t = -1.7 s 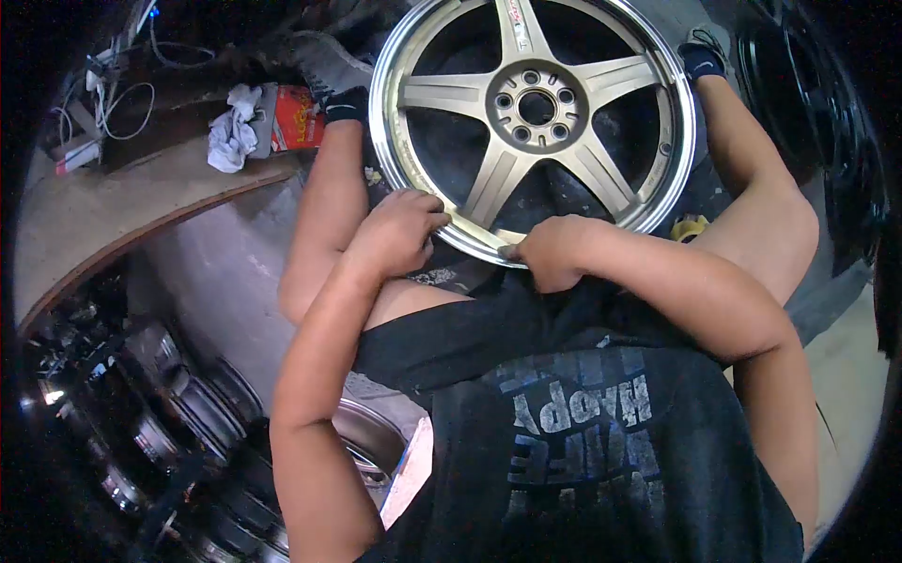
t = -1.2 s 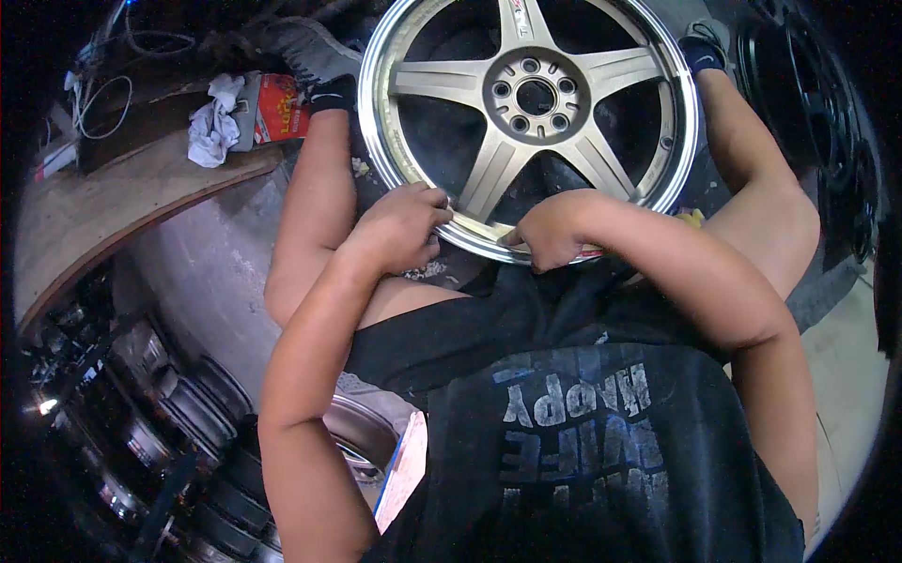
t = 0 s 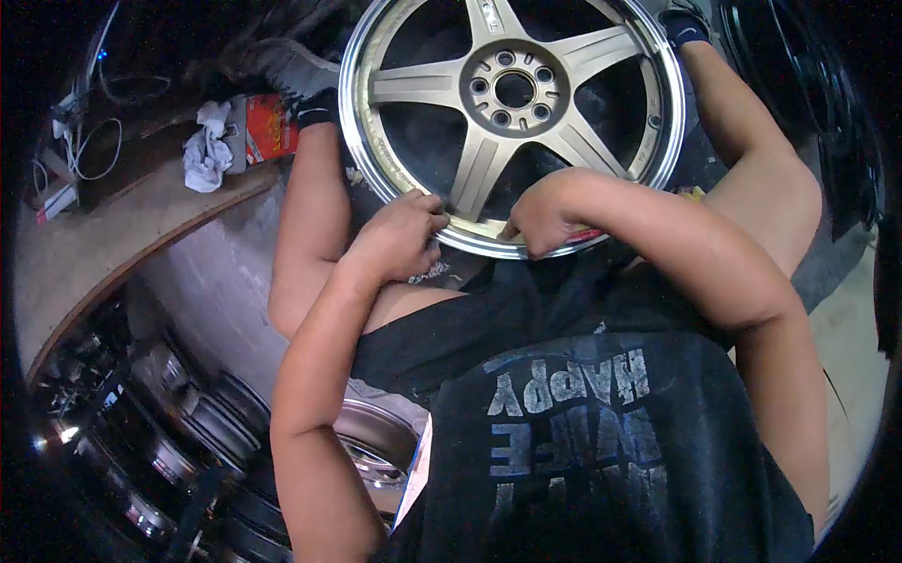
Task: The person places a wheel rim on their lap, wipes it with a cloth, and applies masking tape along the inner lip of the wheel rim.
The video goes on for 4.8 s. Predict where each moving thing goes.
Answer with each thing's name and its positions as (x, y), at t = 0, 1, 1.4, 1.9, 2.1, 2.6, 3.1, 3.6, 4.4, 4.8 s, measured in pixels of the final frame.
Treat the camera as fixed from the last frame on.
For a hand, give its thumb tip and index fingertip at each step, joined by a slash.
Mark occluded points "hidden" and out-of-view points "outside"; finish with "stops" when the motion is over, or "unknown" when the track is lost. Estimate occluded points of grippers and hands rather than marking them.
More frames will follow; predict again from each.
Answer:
yellow masking tape roll: (567, 236) (570, 227) hidden hidden hidden hidden (569, 225) (581, 226) (451, 349) (231, 424)
left hand: (429, 248)/(445, 222) (461, 264)/(476, 233) (470, 267)/(485, 237) (483, 272)/(492, 246) (484, 271)/(494, 244) (484, 273)/(494, 244) (489, 273)/(500, 243) (502, 281)/(522, 243) (364, 174)/(337, 156) (416, 191)/(388, 188)
right hand: (544, 253)/(510, 246) (546, 236)/(515, 237) (542, 238)/(525, 241) (541, 237)/(545, 235) (541, 238)/(546, 236) (545, 241)/(548, 236) (565, 230)/(557, 233) (579, 243)/(551, 237) (471, 143)/(456, 121) (553, 52)/(570, 26)

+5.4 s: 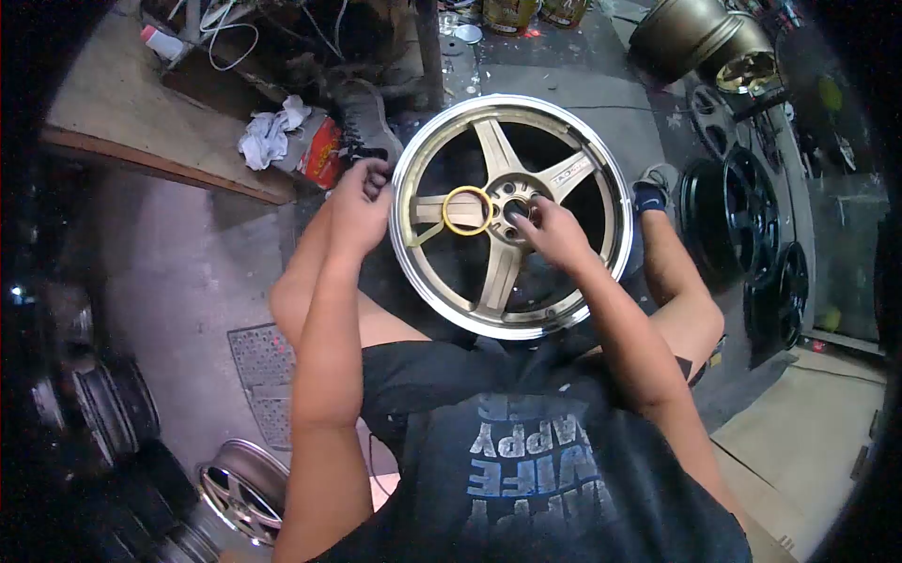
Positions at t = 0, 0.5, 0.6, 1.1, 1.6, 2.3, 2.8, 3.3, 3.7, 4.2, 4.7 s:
yellow masking tape roll: (468, 211) (566, 232) (620, 265) (605, 303) (599, 294) (600, 293) (605, 290) (597, 290) (598, 290) (595, 290) (591, 292)
left hand: (389, 189)/(384, 170) (395, 265)/(406, 245) (394, 265)/(406, 245) (416, 301)/(433, 265) (414, 301)/(426, 266) (438, 233)/(453, 195) (410, 296)/(434, 271) (419, 303)/(437, 282) (406, 274)/(425, 253) (471, 337)/(469, 287) (460, 340)/(454, 297)
right hand: (512, 221)/(529, 211) (489, 221)/(501, 205) (499, 254)/(502, 231) (554, 327)/(537, 320) (549, 315)/(534, 306) (548, 317)/(535, 306) (553, 311)/(536, 297) (546, 313)/(531, 300) (547, 314)/(529, 297) (546, 316)/(526, 296) (542, 320)/(523, 300)

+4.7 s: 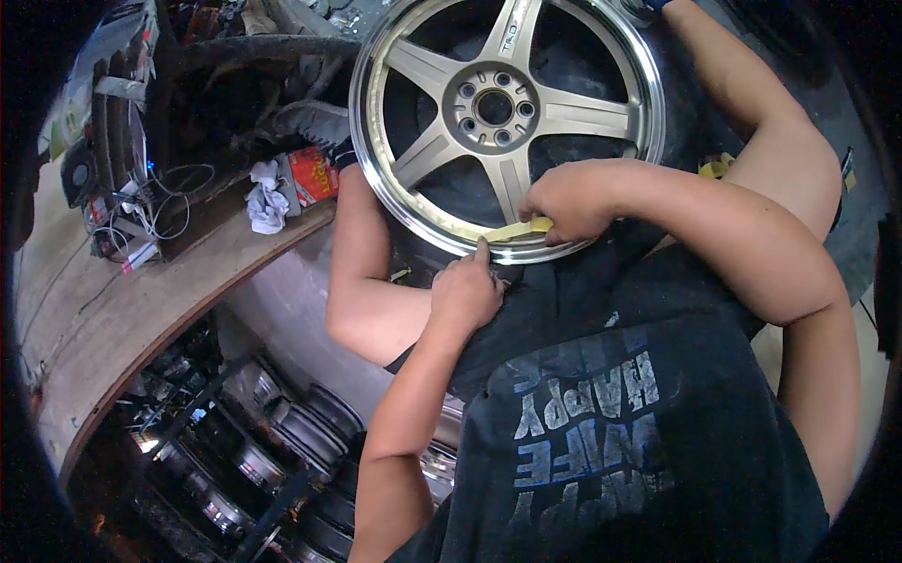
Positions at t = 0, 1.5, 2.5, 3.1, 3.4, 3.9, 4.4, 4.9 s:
left hand: (498, 284)/(476, 240) (447, 271)/(456, 233) (497, 286)/(488, 238) (497, 285)/(483, 242) (425, 258)/(436, 231) (454, 259)/(466, 240) (453, 265)/(466, 242) (466, 270)/(476, 247)
right hand: (556, 244)/(532, 222) (553, 231)/(532, 206) (553, 242)/(534, 217) (554, 244)/(533, 222) (551, 241)/(532, 222) (553, 249)/(538, 243) (548, 248)/(549, 246) (555, 246)/(551, 248)

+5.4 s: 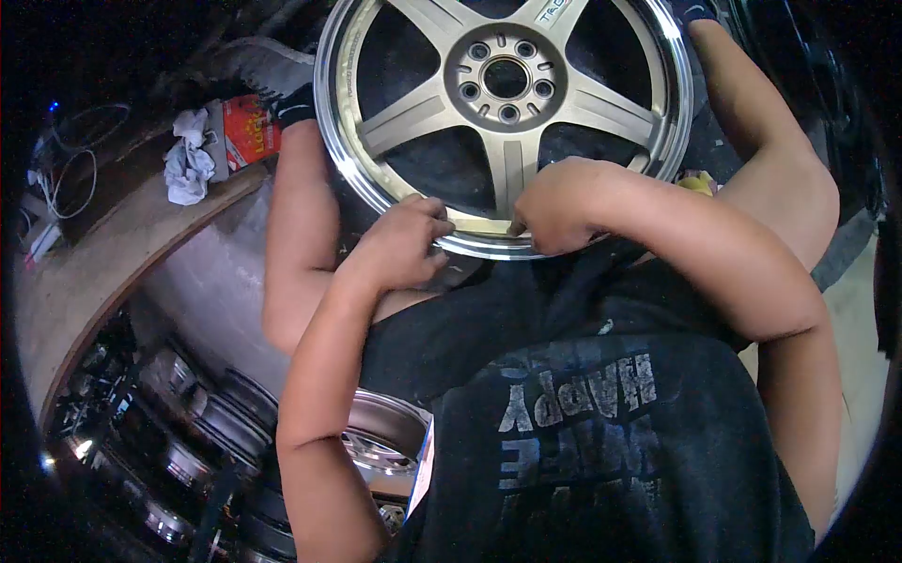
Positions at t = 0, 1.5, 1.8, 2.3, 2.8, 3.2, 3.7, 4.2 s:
left hand: (435, 257)/(448, 230) (475, 276)/(488, 242) (481, 279)/(499, 241) (488, 282)/(513, 243) (496, 288)/(528, 241) (512, 289)/(533, 244) (437, 241)/(440, 225) (400, 200)/(378, 179)
right hand: (551, 239)/(532, 238) (541, 245)/(554, 236) (539, 242)/(554, 229) (563, 237)/(572, 227) (574, 236)/(578, 225) (580, 239)/(586, 227) (540, 200)/(505, 187) (585, 59)/(608, 76)

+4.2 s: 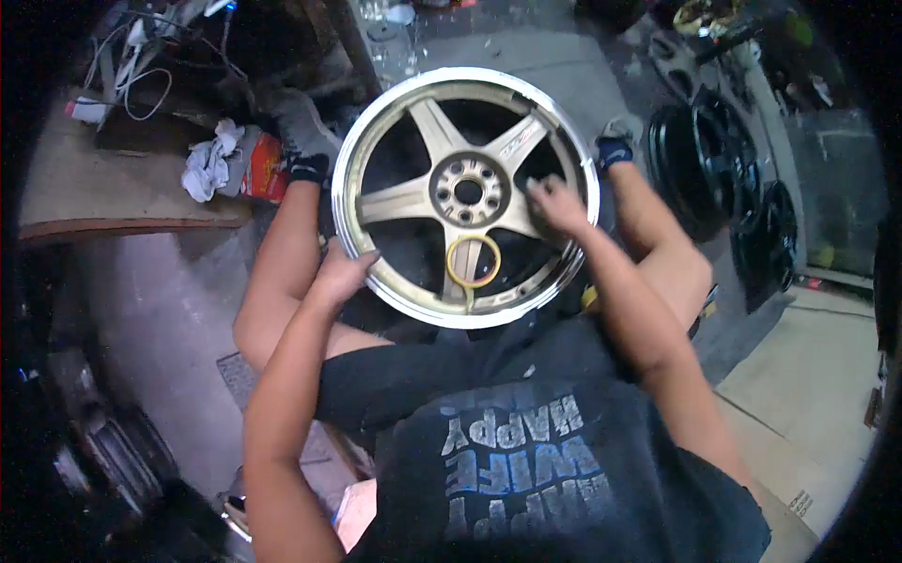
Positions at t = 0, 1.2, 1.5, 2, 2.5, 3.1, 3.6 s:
yellow masking tape roll: (472, 260) (433, 270) (481, 315) (486, 313) (490, 311) (483, 310) (481, 312)
left hand: (380, 255)/(362, 240) (375, 298)/(391, 285) (378, 298)/(387, 289) (385, 302)/(397, 285) (392, 306)/(401, 290) (400, 311)/(408, 297) (407, 320)/(419, 302)
right hand: (525, 183)/(539, 198) (439, 270)/(440, 240) (492, 321)/(478, 315) (479, 317)/(466, 320) (469, 310)/(455, 319) (462, 310)/(460, 313) (458, 313)/(463, 313)

